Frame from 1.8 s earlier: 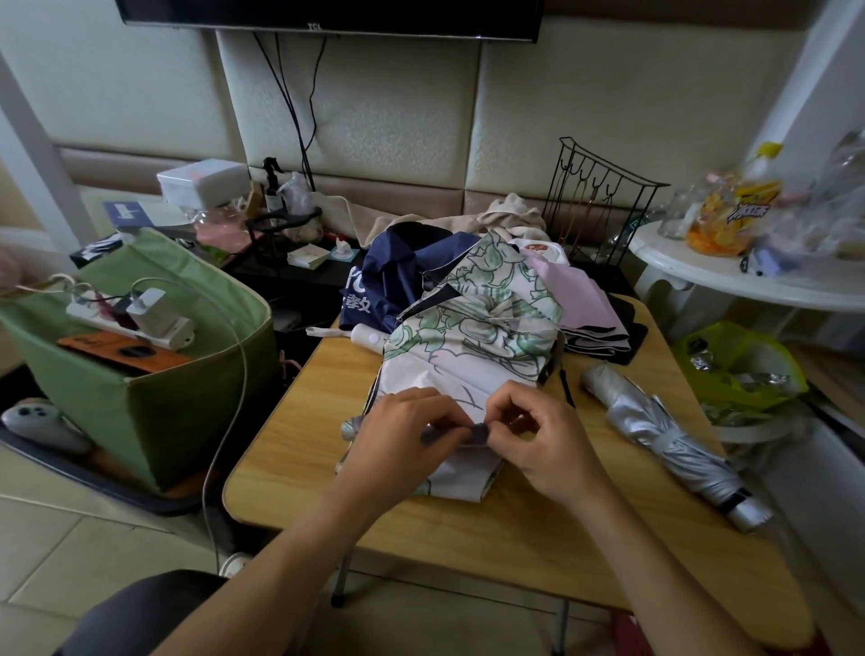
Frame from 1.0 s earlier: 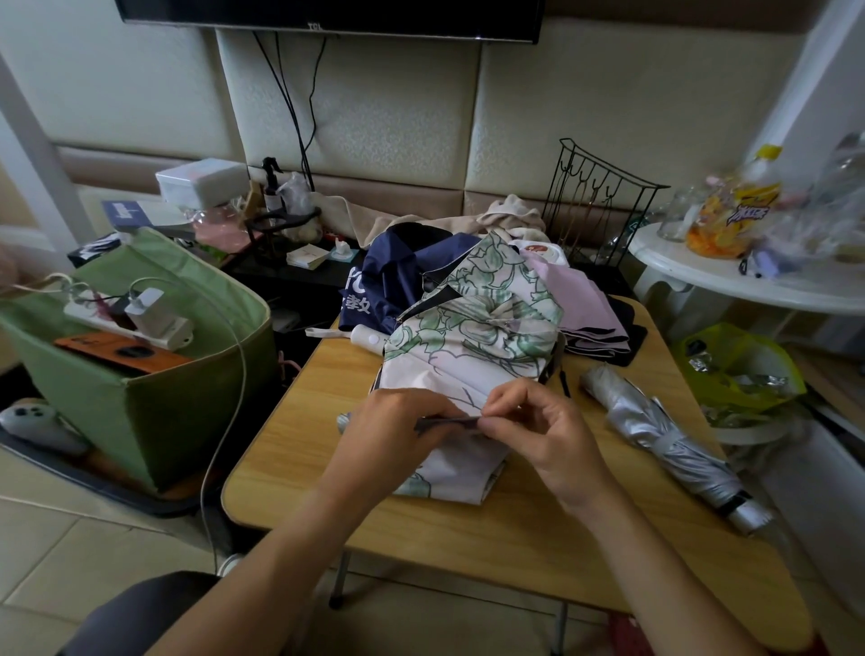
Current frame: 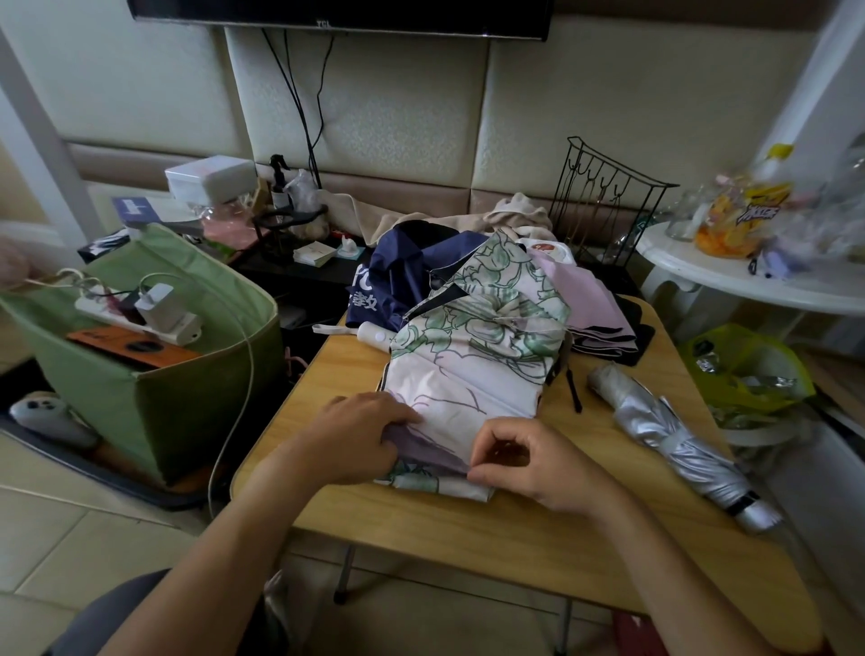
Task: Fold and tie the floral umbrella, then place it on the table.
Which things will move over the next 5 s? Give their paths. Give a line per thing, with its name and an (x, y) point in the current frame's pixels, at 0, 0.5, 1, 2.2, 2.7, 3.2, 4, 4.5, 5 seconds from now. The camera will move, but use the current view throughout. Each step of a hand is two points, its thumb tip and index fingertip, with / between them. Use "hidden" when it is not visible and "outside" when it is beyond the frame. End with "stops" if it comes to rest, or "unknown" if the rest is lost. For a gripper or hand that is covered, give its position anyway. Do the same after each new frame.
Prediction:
left hand: (390, 442)/(423, 417) (457, 438)/(454, 396) (466, 468)/(454, 395) (477, 393)/(451, 396) (427, 366)/(436, 372) (402, 342)/(416, 344) (391, 349)/(382, 354) (412, 364)/(416, 357) (409, 362)/(411, 357)
right hand: (467, 470)/(476, 465) (473, 443)/(479, 394) (478, 438)/(480, 409) (515, 403)/(521, 406) (515, 405)/(530, 363) (524, 383)/(557, 359) (504, 406)/(516, 406) (484, 426)/(478, 419) (456, 511)/(478, 522)

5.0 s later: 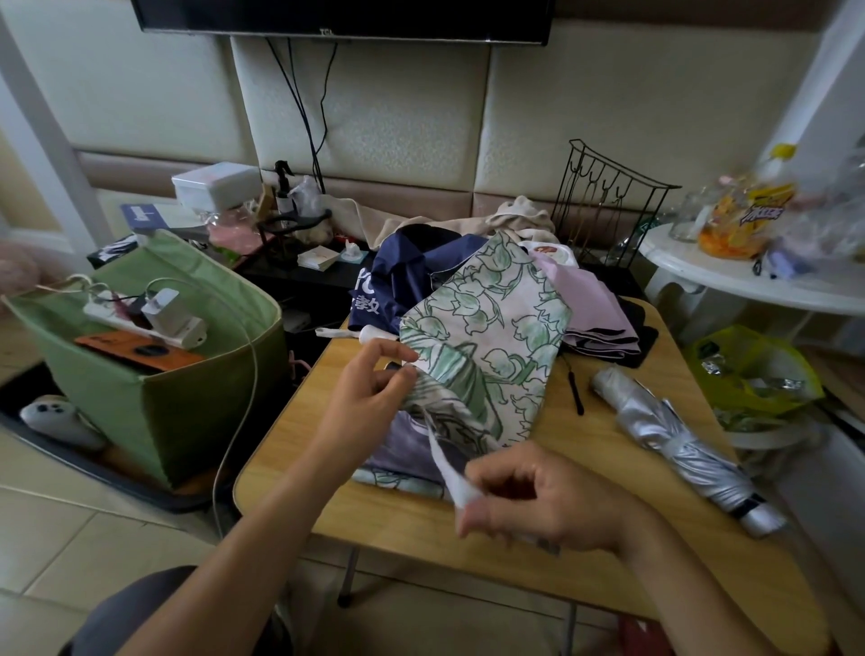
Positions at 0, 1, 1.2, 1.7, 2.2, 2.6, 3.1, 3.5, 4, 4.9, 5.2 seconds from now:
left hand: (410, 364)/(412, 359) (429, 386)/(443, 388) (457, 427)/(459, 413) (440, 467)/(431, 457) (413, 437)/(407, 431) (406, 426)/(390, 410) (402, 419)/(400, 396) (410, 380)/(409, 383) (396, 379)/(364, 395) (420, 388)/(415, 379) (397, 363)/(392, 348)
right hand: (455, 512)/(477, 524) (556, 369)/(571, 417) (557, 369)/(571, 415) (491, 411)/(501, 436) (460, 598)/(436, 596) (485, 591)/(446, 592) (480, 443)/(479, 447) (511, 410)/(514, 419) (515, 397)/(539, 403) stops

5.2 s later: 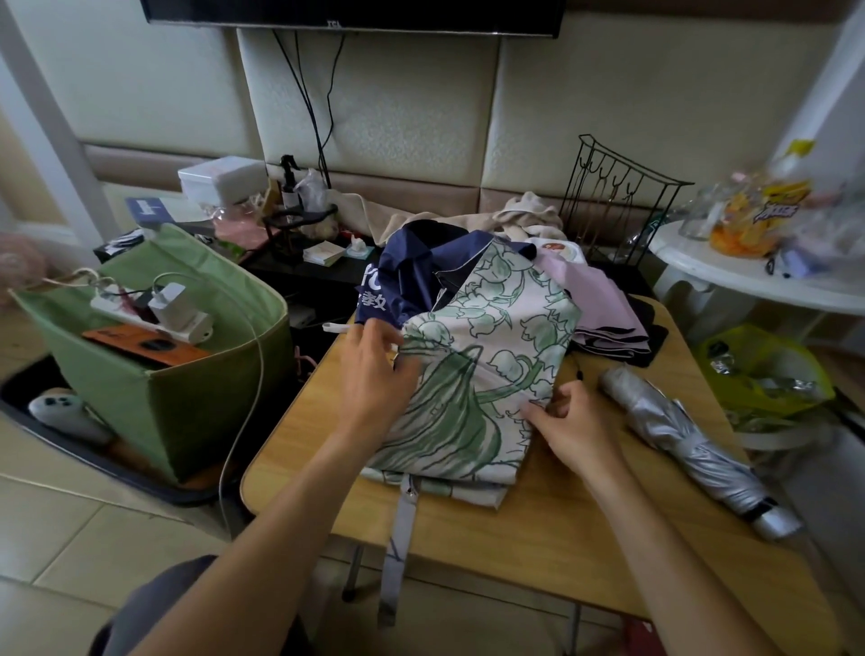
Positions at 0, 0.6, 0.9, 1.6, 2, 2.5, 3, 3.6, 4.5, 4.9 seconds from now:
left hand: (404, 361)/(399, 345) (395, 344)/(440, 378) (393, 341)/(437, 377) (443, 345)/(445, 362) (416, 337)/(427, 357) (368, 358)/(410, 408) (434, 372)/(428, 375) (431, 369)/(432, 357) (399, 325)/(475, 372) (496, 482)/(510, 428)
right hand: (520, 399)/(548, 397) (537, 353)/(564, 319) (534, 369)/(537, 355) (520, 386)/(529, 362) (526, 385)/(539, 376) (532, 396)/(526, 386) (486, 462)/(481, 457) (493, 421)/(485, 399) (504, 411)/(496, 398) (515, 391)/(517, 355)

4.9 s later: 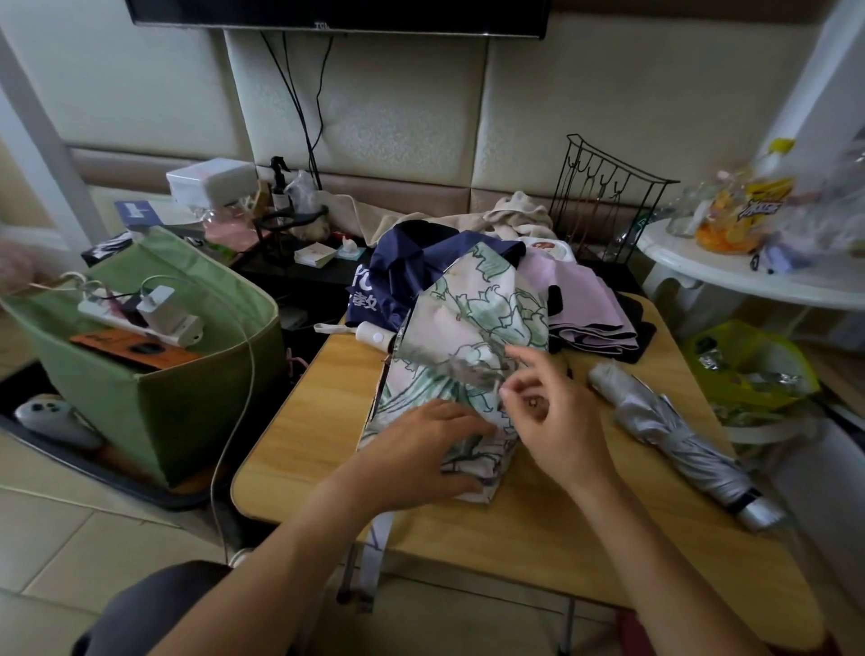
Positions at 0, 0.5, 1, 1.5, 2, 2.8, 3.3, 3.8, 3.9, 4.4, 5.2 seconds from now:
green and white floral umbrella: (459, 375) (461, 374) (462, 374) (459, 373) (460, 375) (459, 377) (461, 376) (460, 376) (461, 376) (462, 376) (449, 389)
left hand: (487, 478)/(501, 424) (484, 434)/(493, 406) (458, 439)/(470, 408) (456, 416)/(456, 409) (464, 455)/(458, 437) (462, 465)/(486, 425) (492, 468)/(500, 431) (487, 454)/(485, 456) (490, 438)/(492, 437) (473, 443)/(474, 388) (395, 338)/(409, 358)
right hand: (504, 388)/(506, 352) (500, 431)/(498, 421) (504, 430)/(514, 414) (481, 446)/(486, 414) (516, 429)/(503, 422) (486, 446)/(502, 439) (527, 428)/(515, 419) (524, 418)/(519, 422) (528, 410)/(522, 413) (515, 372)/(540, 334) (488, 430)/(492, 434)

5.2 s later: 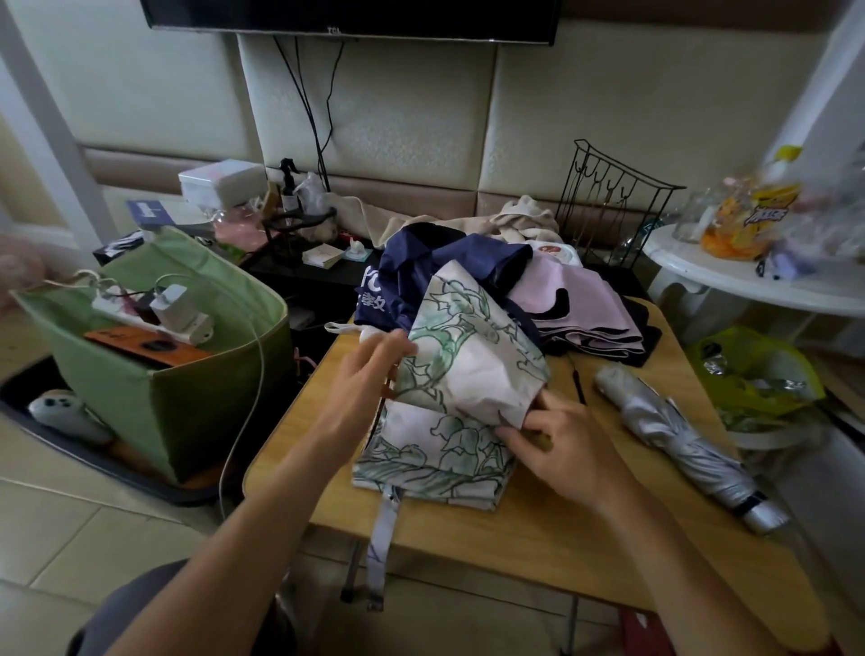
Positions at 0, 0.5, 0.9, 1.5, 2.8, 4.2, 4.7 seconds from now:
left hand: (407, 338)/(420, 357) (400, 360)/(381, 351) (419, 384)/(416, 383) (402, 337)/(403, 353) (424, 394)/(404, 403) (420, 383)/(421, 363) (377, 349)/(370, 330)
right hand: (496, 429)/(500, 434) (522, 399)/(532, 414) (511, 404)/(541, 392) (531, 383)/(532, 379) (475, 475)/(483, 470) (490, 474)/(487, 474) (486, 484)/(479, 486)

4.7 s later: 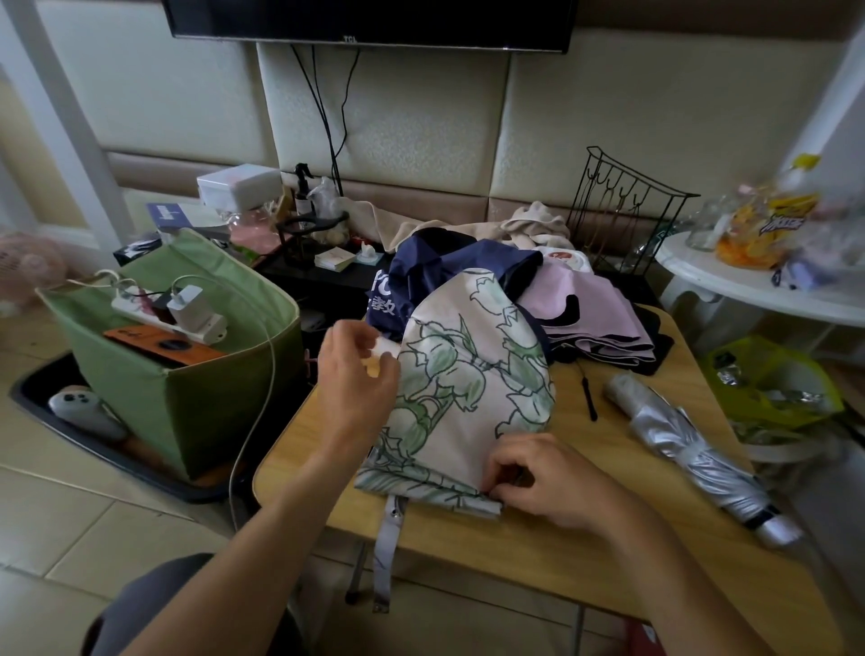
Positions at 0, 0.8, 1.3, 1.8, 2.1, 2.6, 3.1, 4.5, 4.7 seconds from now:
left hand: (387, 352)/(380, 334) (448, 440)/(470, 422) (451, 439)/(467, 424) (388, 343)/(425, 382) (430, 364)/(422, 376) (407, 360)/(397, 381) (383, 342)/(395, 354) (405, 340)/(406, 357) (410, 342)/(413, 349)
right hand: (492, 490)/(485, 491) (530, 372)/(543, 336) (510, 378)/(517, 375) (479, 438)/(483, 434) (498, 410)/(498, 414) (522, 388)/(519, 396) (517, 407)/(527, 408) (484, 451)/(487, 450) (480, 465)/(488, 465)

